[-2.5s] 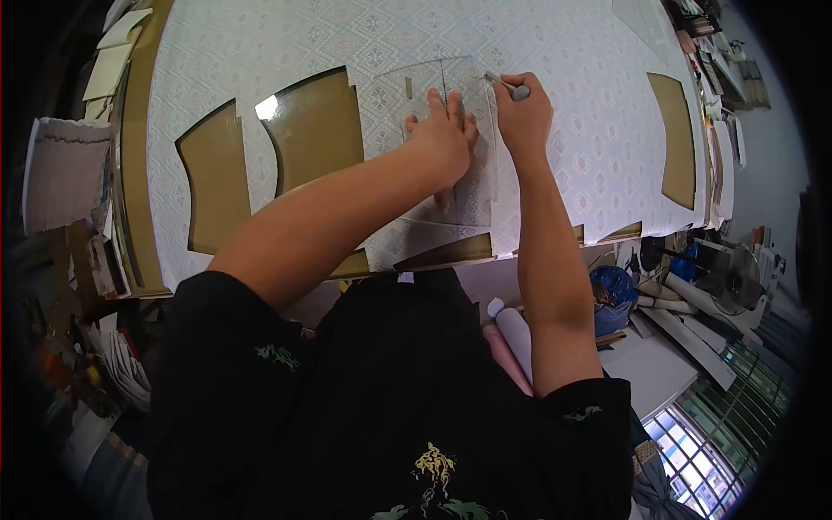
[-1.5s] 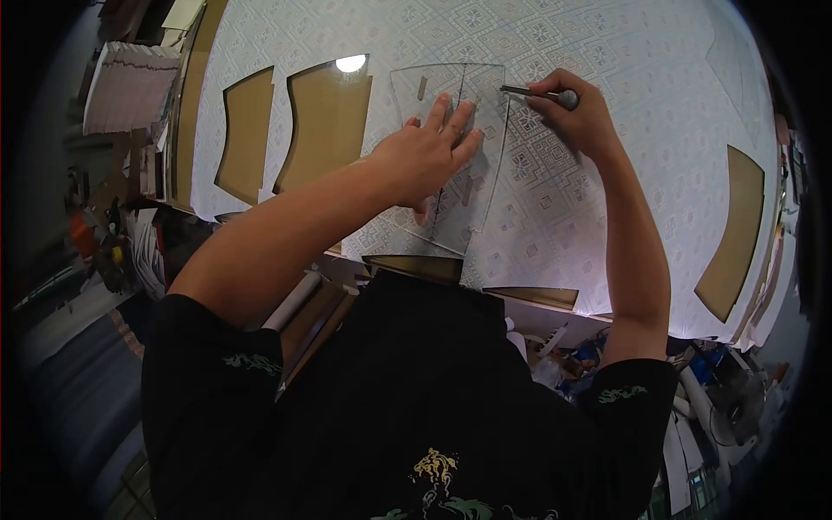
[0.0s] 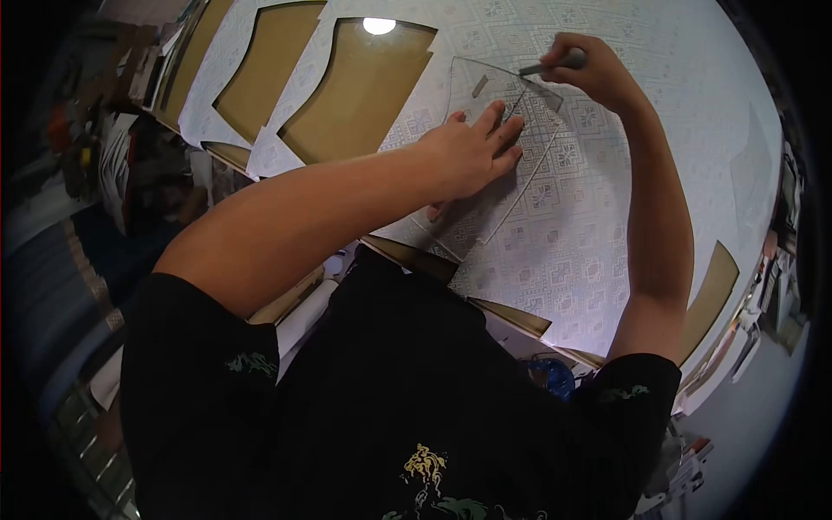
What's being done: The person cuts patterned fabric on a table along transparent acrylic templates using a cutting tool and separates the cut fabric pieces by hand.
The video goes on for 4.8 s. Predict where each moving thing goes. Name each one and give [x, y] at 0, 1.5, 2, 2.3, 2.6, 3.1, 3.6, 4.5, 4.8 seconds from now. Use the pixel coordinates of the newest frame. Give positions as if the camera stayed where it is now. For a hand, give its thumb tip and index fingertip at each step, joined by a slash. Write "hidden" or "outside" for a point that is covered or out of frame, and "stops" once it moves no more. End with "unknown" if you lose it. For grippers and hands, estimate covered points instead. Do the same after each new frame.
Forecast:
gray-handled cutting tool: [555, 62] [441, 61] [416, 125] [343, 139] [588, 103] [525, 245] [547, 248] [574, 287] [530, 263]
transparent acrylic template: [487, 149] [492, 154] [494, 158] [482, 152] [483, 159] [477, 173] [533, 185] [566, 223] [568, 231]
cut patterned fabric piece: hidden hidden hidden hidden hidden [474, 168] [456, 157] [388, 115] [338, 99]
left hand: [432, 201]/[512, 150] [497, 175]/[508, 153] [510, 178]/[512, 150] [492, 184]/[508, 158] [453, 197]/[470, 169] [435, 199]/[427, 150] [443, 216]/[450, 156] [358, 135]/[346, 106] [297, 90]/[294, 78]
right hand: [546, 73]/[546, 63] [454, 77]/[441, 73] [422, 142]/[418, 135] [350, 157]/[338, 146] [571, 105]/[569, 97] [499, 245]/[509, 229] [514, 245]/[533, 236] [547, 280]/[564, 273] [499, 262]/[513, 251]

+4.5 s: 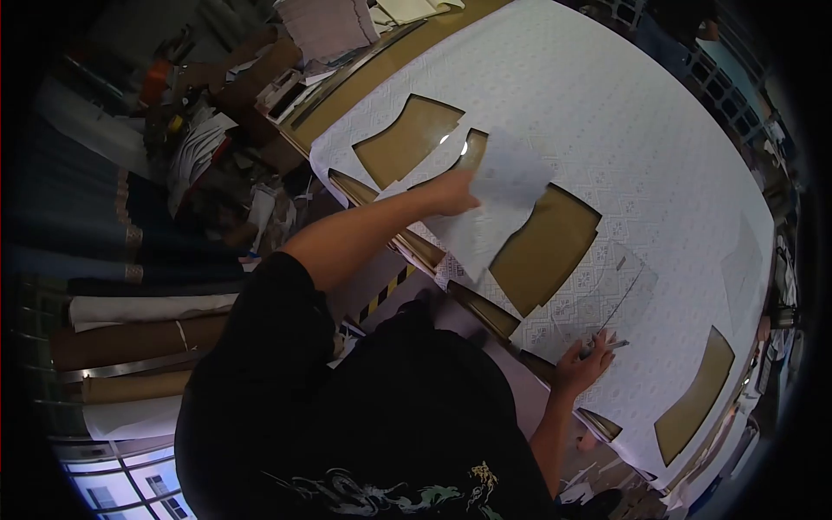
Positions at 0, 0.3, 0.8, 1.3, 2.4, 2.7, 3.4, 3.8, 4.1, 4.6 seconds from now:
gray-handled cutting tool: [602, 347] [575, 318] [552, 282] [557, 283] [613, 375] stops
transparent acrylic template: [598, 299] [603, 295] [589, 280] [597, 285] [605, 315] stops
cut patterned fabric piece: [491, 205] [459, 184] [465, 81] stops
left hand: [480, 207]/[472, 188] [446, 163]/[441, 155] [445, 71]/[438, 50] [508, 205]/[522, 183] [585, 310]/[610, 283] stops
right hand: [581, 344]/[595, 335] [552, 319]/[565, 307] [532, 280]/[547, 270] [534, 281]/[548, 275] [582, 376]/[606, 367] stops

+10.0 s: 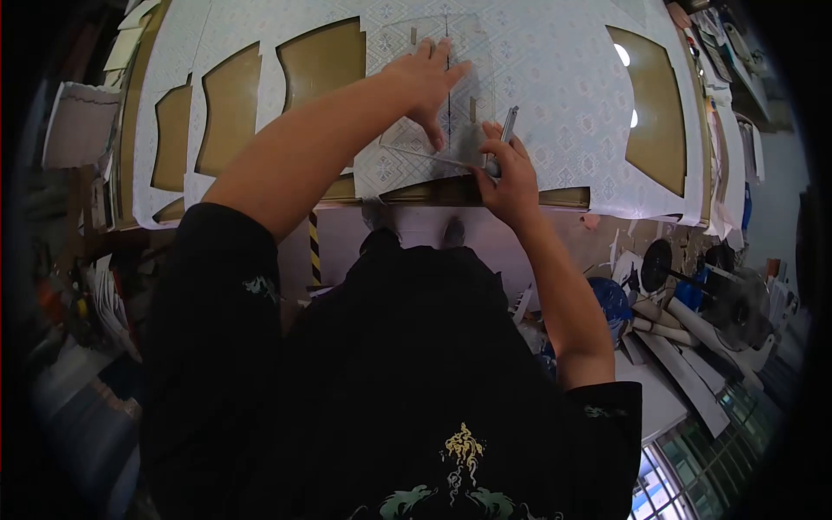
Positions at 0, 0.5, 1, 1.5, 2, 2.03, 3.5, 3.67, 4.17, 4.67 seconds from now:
gray-handled cutting tool: [502, 143] [526, 179] [513, 167] [508, 165] hidden hidden [507, 179] [506, 178] [506, 178] [494, 176]
transparent acrylic template: [438, 91] [439, 99] [442, 102] [445, 105] [448, 108] [447, 107] hidden hidden hidden [443, 104]
right hand: [475, 164]/[484, 149] [519, 184]/[517, 172] [505, 172]/[504, 164] [501, 170]/[501, 162] [393, 161]/[391, 157] [383, 167]/[381, 161] [501, 170]/[507, 170] [500, 170]/[506, 170] [499, 169]/[504, 171] [490, 167]/[494, 167]

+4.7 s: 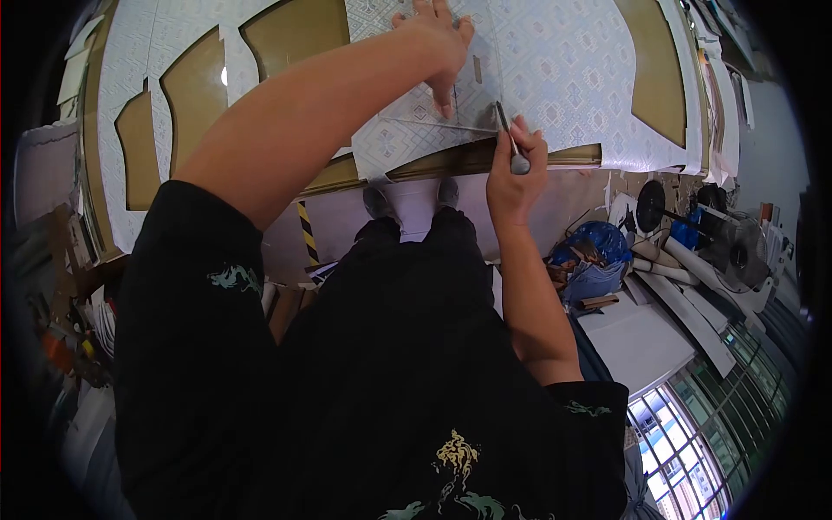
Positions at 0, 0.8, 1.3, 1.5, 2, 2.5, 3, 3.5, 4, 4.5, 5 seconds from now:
gray-handled cutting tool: [511, 140] [545, 106] [535, 101] [540, 104] [550, 118] [534, 113] [530, 117] outside outside outside outside
transparent acrylic template: [445, 65] hidden hidden hidden [452, 72] [448, 69] [434, 52] [431, 45] [444, 46] [448, 46] [441, 44]
right hand: [505, 131]/[510, 131] [535, 111]/[535, 101] [533, 109]/[533, 100] [529, 110]/[530, 103] [540, 115]/[540, 110] [528, 105]/[531, 107] [516, 105]/[524, 107] outside outside outside outside

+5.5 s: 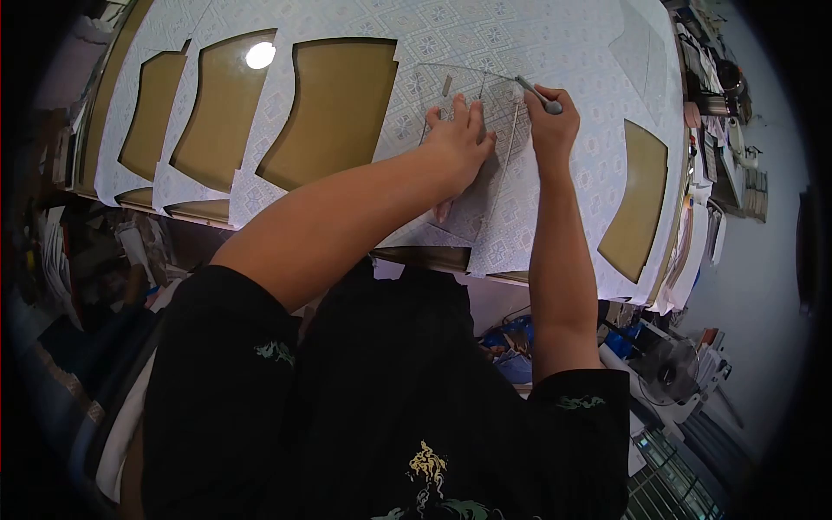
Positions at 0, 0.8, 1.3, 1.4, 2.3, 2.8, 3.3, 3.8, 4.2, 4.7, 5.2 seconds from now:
gray-handled cutting tool: [539, 96] [449, 48] [437, 35] [430, 30] [411, 90] [385, 168] [502, 65] [568, 158] [503, 191] [500, 200] [570, 230]
transparent acrylic template: [463, 153] [469, 144] [468, 145] [461, 141] [461, 149] [452, 144] [458, 146] [475, 148] [464, 153] [465, 165] [544, 183]
left hand: [436, 207]/[490, 132] [434, 212]/[490, 134] [477, 155]/[483, 133] [479, 152]/[483, 130] [484, 152]/[484, 132] [477, 165]/[473, 156] [462, 163]/[472, 135] [460, 216]/[451, 180] [427, 197]/[404, 166] [440, 208]/[423, 162] [456, 197]/[431, 145]
right hand: [528, 92]/[536, 89] [445, 60]/[441, 51] [439, 47]/[430, 41] [435, 43]/[425, 38] [426, 101]/[416, 97] [394, 179]/[386, 167] [488, 75]/[481, 64] [557, 165]/[557, 154] [485, 206]/[486, 189] [467, 216]/[483, 199] [544, 238]/[558, 225]

